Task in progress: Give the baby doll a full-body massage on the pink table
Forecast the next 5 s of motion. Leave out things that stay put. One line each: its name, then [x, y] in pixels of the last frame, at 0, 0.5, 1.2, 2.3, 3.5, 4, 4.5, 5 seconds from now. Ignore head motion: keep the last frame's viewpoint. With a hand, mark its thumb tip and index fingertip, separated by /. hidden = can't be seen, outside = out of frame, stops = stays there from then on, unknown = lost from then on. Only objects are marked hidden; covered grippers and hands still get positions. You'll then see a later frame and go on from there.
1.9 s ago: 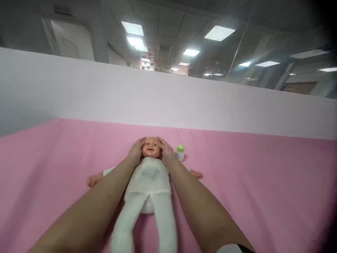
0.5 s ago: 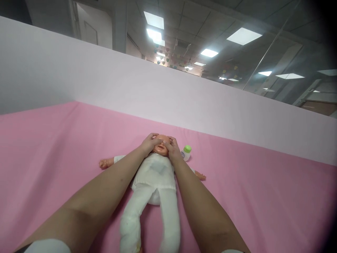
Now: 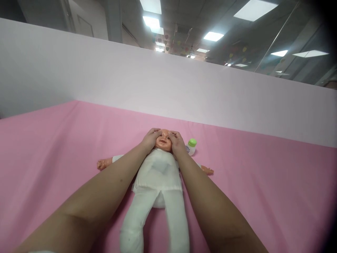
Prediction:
left hand: [163, 131]/[161, 131] [162, 134]/[160, 130] [160, 132]/[162, 131] [155, 132]/[157, 134] [158, 143]/[158, 135] [154, 140]/[155, 135] [162, 146]/[160, 137] [158, 142]/[157, 136]
right hand: [169, 133]/[170, 132] [166, 135]/[169, 130] [168, 136]/[168, 130] [172, 135]/[168, 135] [165, 146]/[169, 137] [171, 142]/[169, 137] [162, 149]/[171, 136] [168, 144]/[170, 136]

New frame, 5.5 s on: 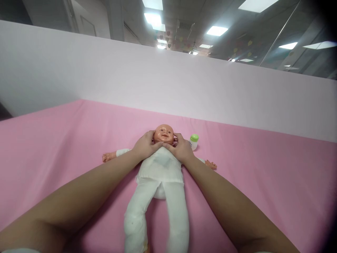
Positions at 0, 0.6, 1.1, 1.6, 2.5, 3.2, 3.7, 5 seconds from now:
left hand: [164, 141]/[160, 133] [158, 134]/[158, 132] [163, 141]/[158, 133] [161, 137]/[158, 133] [160, 137]/[159, 133] [164, 139]/[157, 129] [156, 133]/[155, 128] [182, 124]/[182, 131]
right hand: [163, 144]/[173, 134] [171, 138]/[171, 133] [165, 143]/[173, 134] [169, 140]/[172, 134] [167, 140]/[175, 131] [166, 140]/[174, 132] [173, 136]/[172, 133] [194, 130]/[189, 130]

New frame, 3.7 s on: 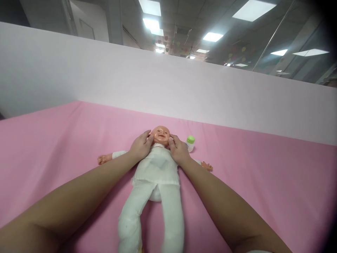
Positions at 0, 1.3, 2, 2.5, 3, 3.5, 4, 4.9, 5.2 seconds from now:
left hand: [153, 135]/[152, 130] [179, 126]/[179, 133] [182, 127]/[183, 133] [166, 126]/[177, 133] [153, 118]/[168, 122] [160, 121]/[180, 128] [157, 121]/[175, 127] [159, 123]/[179, 132] [158, 123]/[178, 131]
right hand: [170, 138]/[169, 135] [190, 132]/[186, 132] [189, 134]/[185, 136] [161, 146]/[164, 129] [147, 165]/[153, 138] [154, 159]/[160, 133] [146, 169]/[152, 139] [148, 166]/[157, 137] [152, 157]/[162, 132]

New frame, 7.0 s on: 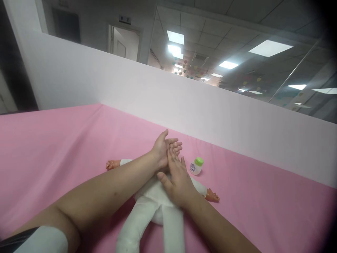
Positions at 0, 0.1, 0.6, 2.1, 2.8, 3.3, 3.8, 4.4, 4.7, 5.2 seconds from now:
left hand: [168, 131]/[179, 139] [164, 128]/[176, 136] [173, 135]/[185, 144] [162, 158]/[159, 162] [160, 161]/[159, 165] [160, 208]/[171, 205] [163, 192]/[174, 175] [160, 166]/[163, 166] [161, 167]/[163, 169] [161, 217]/[176, 212]
right hand: [158, 173]/[169, 149] [154, 179]/[166, 151] [162, 174]/[173, 148] [149, 200]/[146, 192] [159, 207]/[156, 180] [180, 173]/[177, 173] [179, 175]/[178, 178] [156, 233]/[148, 204] [158, 211]/[154, 182] [178, 174]/[173, 168]

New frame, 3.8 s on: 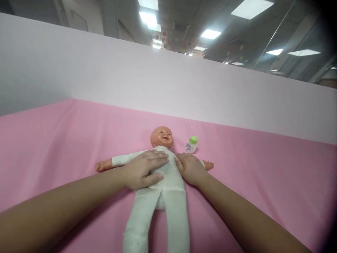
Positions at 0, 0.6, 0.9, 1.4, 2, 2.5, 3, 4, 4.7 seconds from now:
left hand: [163, 178]/[171, 160] [156, 154]/[159, 153] [157, 154]/[159, 156] [165, 202]/[178, 194] [160, 164]/[164, 150] [156, 156]/[159, 149] [155, 158]/[160, 150] [159, 163]/[162, 149] [156, 155]/[159, 146]
right hand: [176, 158]/[175, 161] [163, 218]/[149, 195] [161, 197]/[152, 171] [175, 157]/[169, 153] [175, 158]/[169, 156] [155, 245]/[140, 228] [170, 167]/[164, 155] [169, 176]/[164, 159] [170, 163]/[166, 151]

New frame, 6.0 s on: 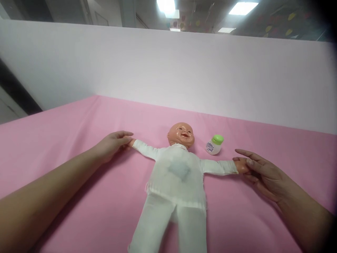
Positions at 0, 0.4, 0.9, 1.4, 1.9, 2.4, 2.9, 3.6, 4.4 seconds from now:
right hand: [243, 159]/[237, 152] [238, 162]/[233, 156] [233, 157]/[230, 161] [232, 164]/[230, 161] [233, 157]/[227, 160] [232, 167]/[228, 162] [232, 158]/[225, 162] [228, 167]/[232, 173] [231, 168]/[227, 165]

